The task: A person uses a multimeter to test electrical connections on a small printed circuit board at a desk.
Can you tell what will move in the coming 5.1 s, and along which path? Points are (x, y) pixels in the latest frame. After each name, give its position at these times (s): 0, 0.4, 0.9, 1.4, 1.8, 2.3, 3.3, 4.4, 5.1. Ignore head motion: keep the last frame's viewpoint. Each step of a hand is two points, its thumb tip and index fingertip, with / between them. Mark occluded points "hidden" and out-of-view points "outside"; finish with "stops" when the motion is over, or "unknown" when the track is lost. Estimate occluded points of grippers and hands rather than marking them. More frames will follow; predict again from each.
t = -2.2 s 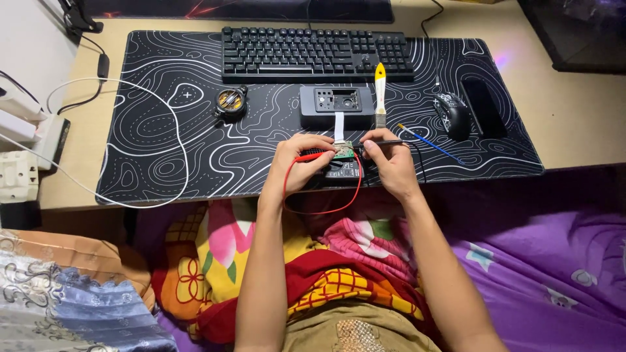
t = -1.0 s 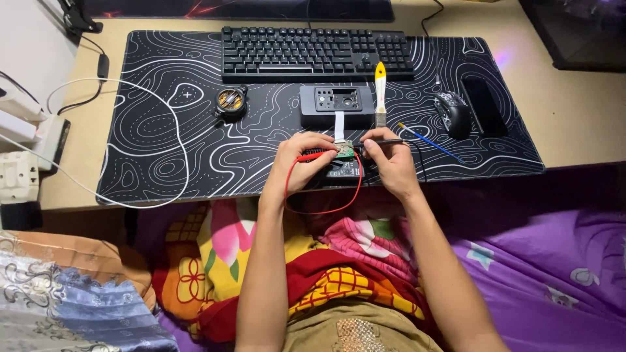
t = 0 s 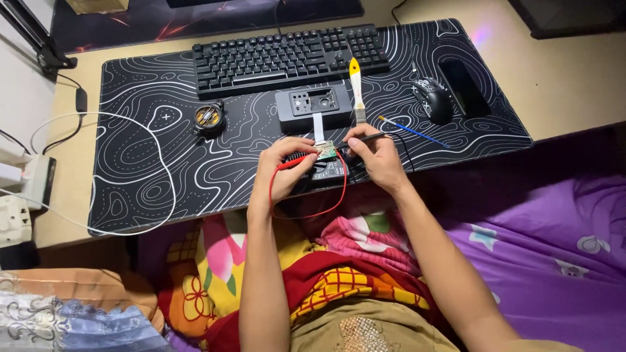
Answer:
black multimeter probe: (363, 140) (363, 139) (362, 139) (362, 140) (361, 140) (363, 139) (364, 139) (364, 142) (356, 168)
right hand: (348, 139)/(343, 139) (347, 139)/(342, 139) (347, 138)/(343, 138) (347, 139)/(343, 138) (347, 139)/(343, 139) (348, 139)/(344, 138) (348, 139)/(343, 138) (349, 142)/(345, 140) (346, 164)/(340, 152)

